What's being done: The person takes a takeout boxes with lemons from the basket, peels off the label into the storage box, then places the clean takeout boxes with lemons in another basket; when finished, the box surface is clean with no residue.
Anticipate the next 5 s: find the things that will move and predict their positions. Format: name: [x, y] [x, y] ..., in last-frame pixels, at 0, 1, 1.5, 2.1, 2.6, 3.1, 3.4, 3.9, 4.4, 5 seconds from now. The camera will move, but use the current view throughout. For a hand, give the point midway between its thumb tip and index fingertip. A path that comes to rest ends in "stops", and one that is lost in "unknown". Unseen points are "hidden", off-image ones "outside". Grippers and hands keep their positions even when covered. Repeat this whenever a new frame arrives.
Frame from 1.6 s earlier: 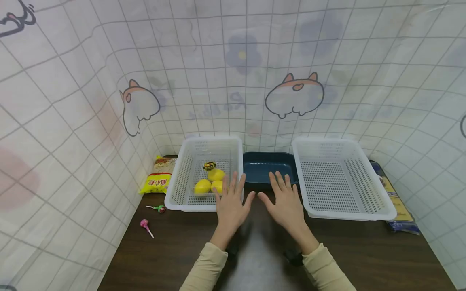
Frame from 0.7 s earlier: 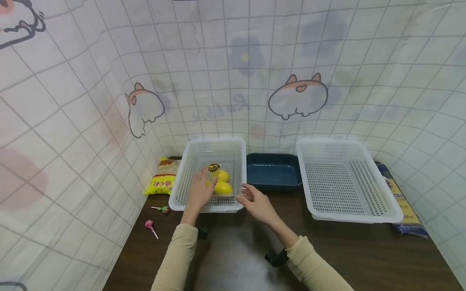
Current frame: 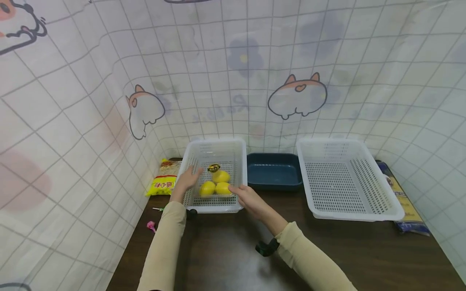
clear plastic takeout box with lemons: [216, 175] [216, 175] [216, 175] [216, 171] [216, 169] [219, 164] [223, 164] [240, 169] [260, 181] [272, 200]
round black and gold label: [214, 168] [214, 168] [214, 169] [214, 165] [214, 161] [216, 156] [219, 156] [237, 162] [258, 173] [270, 194]
left hand: [198, 165] [200, 170] [200, 172] [200, 168] [199, 165] [200, 161] [203, 162] [217, 167] [236, 178] [247, 196]
right hand: [229, 184] [228, 179] [228, 180] [230, 178] [232, 177] [240, 177] [247, 181] [263, 187] [282, 197] [292, 212]

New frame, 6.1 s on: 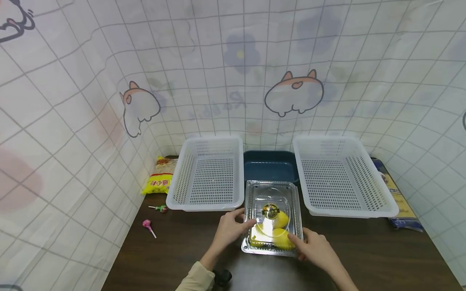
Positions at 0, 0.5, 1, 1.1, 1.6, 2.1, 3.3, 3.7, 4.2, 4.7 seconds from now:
round black and gold label: [270, 211] [269, 210] [269, 210] [269, 210] [269, 210] [269, 211] [270, 211] [268, 205] [265, 186] [272, 168]
right hand: [289, 230] [287, 233] [289, 225] [286, 216] [264, 203] [262, 207] [263, 206] [264, 200] [264, 181] [271, 163]

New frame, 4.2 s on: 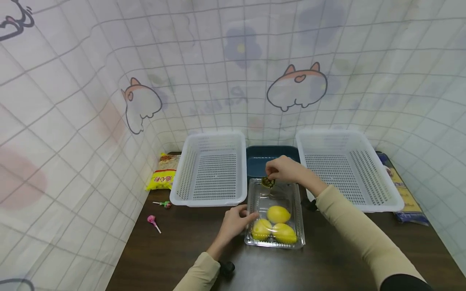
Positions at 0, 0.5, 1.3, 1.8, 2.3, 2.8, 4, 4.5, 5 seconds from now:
round black and gold label: [268, 182] [274, 163] [276, 156] [275, 161] [278, 167] stops
right hand: [267, 176] [273, 158] [277, 151] [278, 157] [277, 162] [274, 159] [283, 175] [295, 207] [293, 214]

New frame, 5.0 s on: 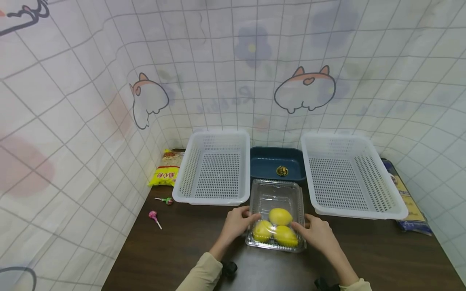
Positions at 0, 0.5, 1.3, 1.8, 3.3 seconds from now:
clear plastic takeout box with lemons: [276, 215] [276, 216] [279, 217] [281, 208] [334, 169]
left hand: [256, 211] [256, 209] [256, 210] [258, 204] [303, 169]
right hand: [296, 216] [296, 219] [298, 220] [302, 209] [355, 178]

